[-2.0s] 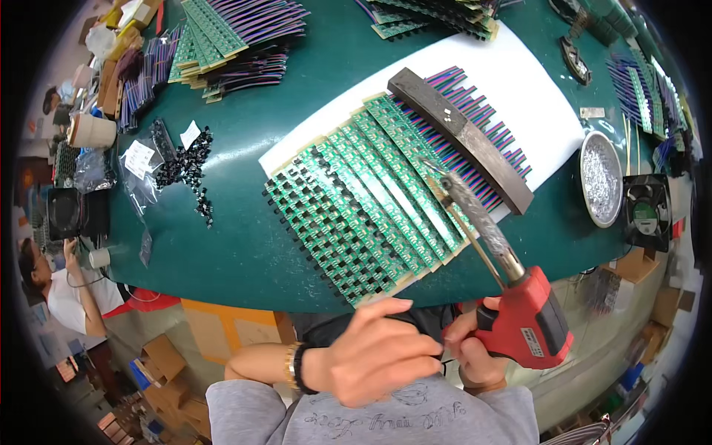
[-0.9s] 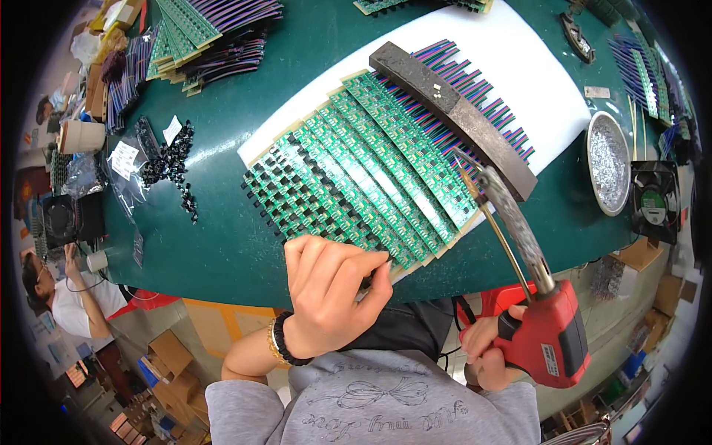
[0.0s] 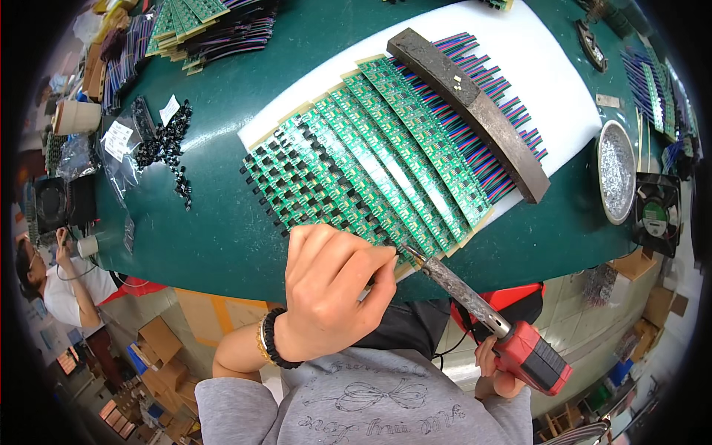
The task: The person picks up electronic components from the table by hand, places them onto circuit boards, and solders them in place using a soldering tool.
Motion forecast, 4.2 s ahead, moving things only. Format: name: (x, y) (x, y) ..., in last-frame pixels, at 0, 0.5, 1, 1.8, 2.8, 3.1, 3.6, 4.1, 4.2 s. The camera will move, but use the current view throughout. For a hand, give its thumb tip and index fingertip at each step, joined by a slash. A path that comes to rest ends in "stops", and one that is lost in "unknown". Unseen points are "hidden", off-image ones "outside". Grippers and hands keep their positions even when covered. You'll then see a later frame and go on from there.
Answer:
red soldering gun: (521, 349) (524, 355) (517, 346) (555, 328) (555, 304) (534, 303) (520, 307) stops
left hand: (379, 260)/(386, 255) (379, 261)/(386, 257) (379, 260)/(386, 257) (389, 255)/(388, 256) (189, 167)/(186, 166) (329, 317)/(324, 314) (411, 367)/(433, 355) (399, 370)/(428, 350) (404, 363)/(424, 347)
right hand: (506, 389)/(490, 363) (503, 384)/(512, 337) (490, 389)/(508, 339) (535, 371)/(530, 299) (539, 352)/(524, 283) (476, 338)/(498, 274) (429, 352)/(472, 293) (429, 357)/(462, 338) (428, 353)/(463, 319)

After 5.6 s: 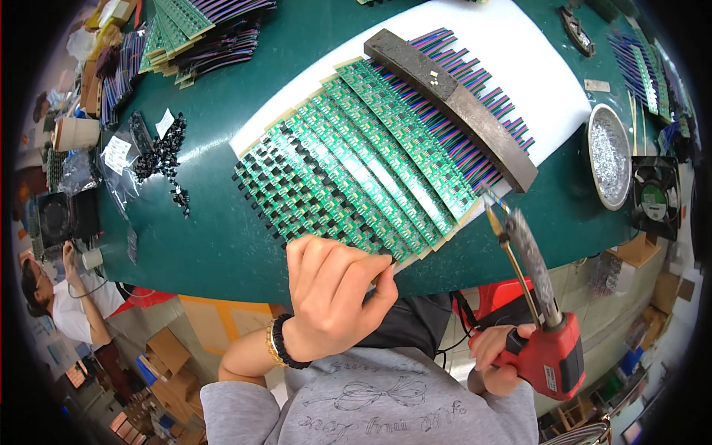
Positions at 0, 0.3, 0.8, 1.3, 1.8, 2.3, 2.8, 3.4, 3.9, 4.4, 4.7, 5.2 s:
red soldering gun: (552, 345) (528, 356) (519, 349) (525, 351) (523, 349) (572, 349) (619, 289) (611, 274) (581, 284) (535, 268) (536, 263) (518, 265)
small black electronic component: hidden hidden hidden hidden hidden hidden hidden (197, 207) (213, 205) hidden hidden hidden
left hand: (378, 270)/(382, 263) (377, 267)/(385, 260) (376, 267)/(384, 264) (377, 267)/(383, 264) (377, 267)/(383, 264) (377, 267)/(379, 266) (386, 266)/(383, 265) (198, 216)/(188, 212) (212, 214)/(203, 207) (430, 318)/(441, 312) (409, 329)/(429, 315) (345, 255)/(352, 235)
right hand: (499, 385)/(513, 327) (509, 398)/(498, 344) (493, 381)/(506, 345) (522, 387)/(498, 350) (497, 392)/(516, 337) (547, 377)/(540, 342) (597, 299)/(592, 274) (584, 284)/(591, 246) (541, 310)/(548, 252) (449, 308)/(493, 241) (443, 309)/(490, 239) (446, 301)/(475, 241)

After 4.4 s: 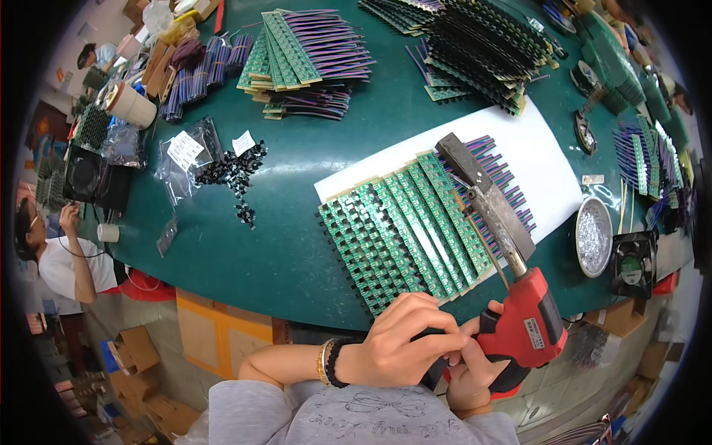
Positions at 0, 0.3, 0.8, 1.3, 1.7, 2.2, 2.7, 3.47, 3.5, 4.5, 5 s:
red soldering gun: (527, 314) (528, 310) (514, 313) (527, 321) (511, 311) (503, 307) (509, 308) (510, 302) (509, 302) (533, 304) (531, 307)
left hand: (451, 343)/(464, 334) (434, 351)/(454, 337) (401, 289)/(413, 274) (372, 199)/(373, 191) (371, 201)/(373, 192) (372, 201)/(372, 194) (373, 201)/(373, 195) (373, 199)/(374, 192) (372, 200)/(374, 192) (258, 195)/(257, 188) (245, 195)/(244, 192)
right hand: (461, 341)/(498, 294) (457, 341)/(496, 293) (459, 337)/(485, 294) (514, 365)/(499, 305) (511, 361)/(485, 313) (495, 349)/(479, 310) (491, 355)/(476, 331) (498, 343)/(477, 338) (499, 342)/(478, 339) (525, 343)/(509, 293) (518, 347)/(503, 297)

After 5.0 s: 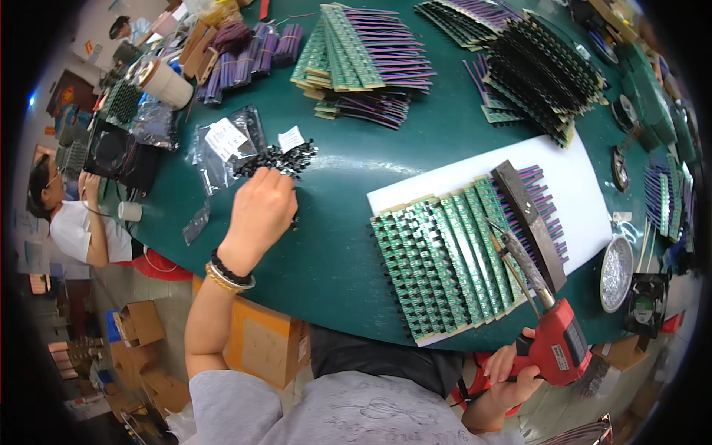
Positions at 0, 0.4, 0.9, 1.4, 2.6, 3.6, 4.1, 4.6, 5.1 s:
red soldering gun: (555, 336) (552, 336) (539, 335) (533, 334) (536, 335) (537, 338) (538, 335) (545, 338) (563, 339)
left hand: (287, 192)/(286, 190) (394, 323)/(414, 307) (457, 374)/(474, 356) (446, 363)/(468, 346) (427, 222)/(429, 221) (428, 222)/(428, 221) (429, 222)/(429, 221) (427, 222)/(429, 218) (286, 196)/(287, 189)
right hand: (539, 372)/(530, 324) (496, 358)/(523, 314) (478, 359)/(505, 316) (474, 354)/(495, 320) (522, 376)/(508, 336) (522, 366)/(502, 356) (519, 367)/(511, 341) (525, 377)/(520, 329) (542, 375)/(539, 324)

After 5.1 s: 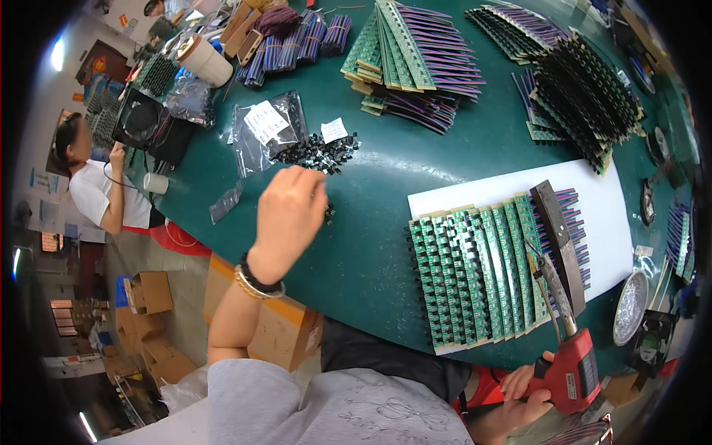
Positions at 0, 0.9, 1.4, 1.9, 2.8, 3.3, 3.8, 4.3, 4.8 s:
red soldering gun: (573, 365) (548, 365) (548, 365) (557, 373) (552, 380) (542, 363) (541, 370) (543, 365) (539, 359)
left hand: (323, 187)/(325, 180) (459, 391)/(484, 374) (465, 379)/(488, 364) (465, 239)/(468, 235) (466, 240)/(464, 239) (464, 242)/(464, 237) (465, 242)/(464, 235) (463, 243)/(465, 237) (460, 239)/(466, 237)
right hand: (548, 398)/(553, 348) (498, 377)/(533, 343) (480, 376)/(523, 344) (514, 379)/(540, 350) (526, 411)/(533, 359) (519, 402)/(512, 362) (520, 402)/(508, 377) (505, 400)/(509, 370) (518, 398)/(508, 370)

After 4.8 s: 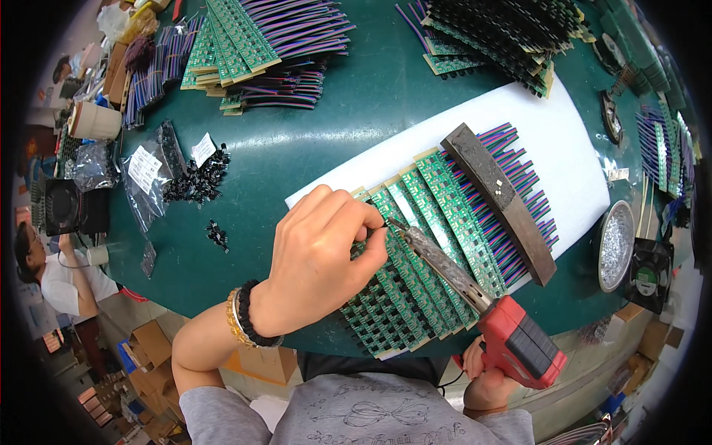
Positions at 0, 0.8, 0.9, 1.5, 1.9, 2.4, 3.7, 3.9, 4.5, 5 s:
red soldering gun: (512, 333) (520, 339) (519, 337) (535, 338) (548, 339) (546, 339) (531, 338) (525, 335) (535, 358) (518, 352)
small black electronic component: hidden hidden hidden hidden hidden (219, 220) hidden hidden (391, 236) (392, 237)
left hand: (366, 230)/(368, 228) (368, 231)/(367, 228) (368, 231)/(367, 228) (375, 223)/(372, 222) (211, 215)/(208, 211) (212, 228)/(211, 222) (427, 381)/(451, 372) (420, 384)/(443, 372) (376, 242)/(376, 241) (376, 244)/(376, 245)
right hand: (493, 386)/(481, 346) (500, 390)/(482, 354) (498, 394)/(480, 349) (516, 387)/(505, 321) (530, 385)/(523, 318) (524, 383)/(518, 319) (451, 373)/(488, 325) (449, 367)/(470, 336) (504, 398)/(508, 334) (501, 400)/(494, 344)

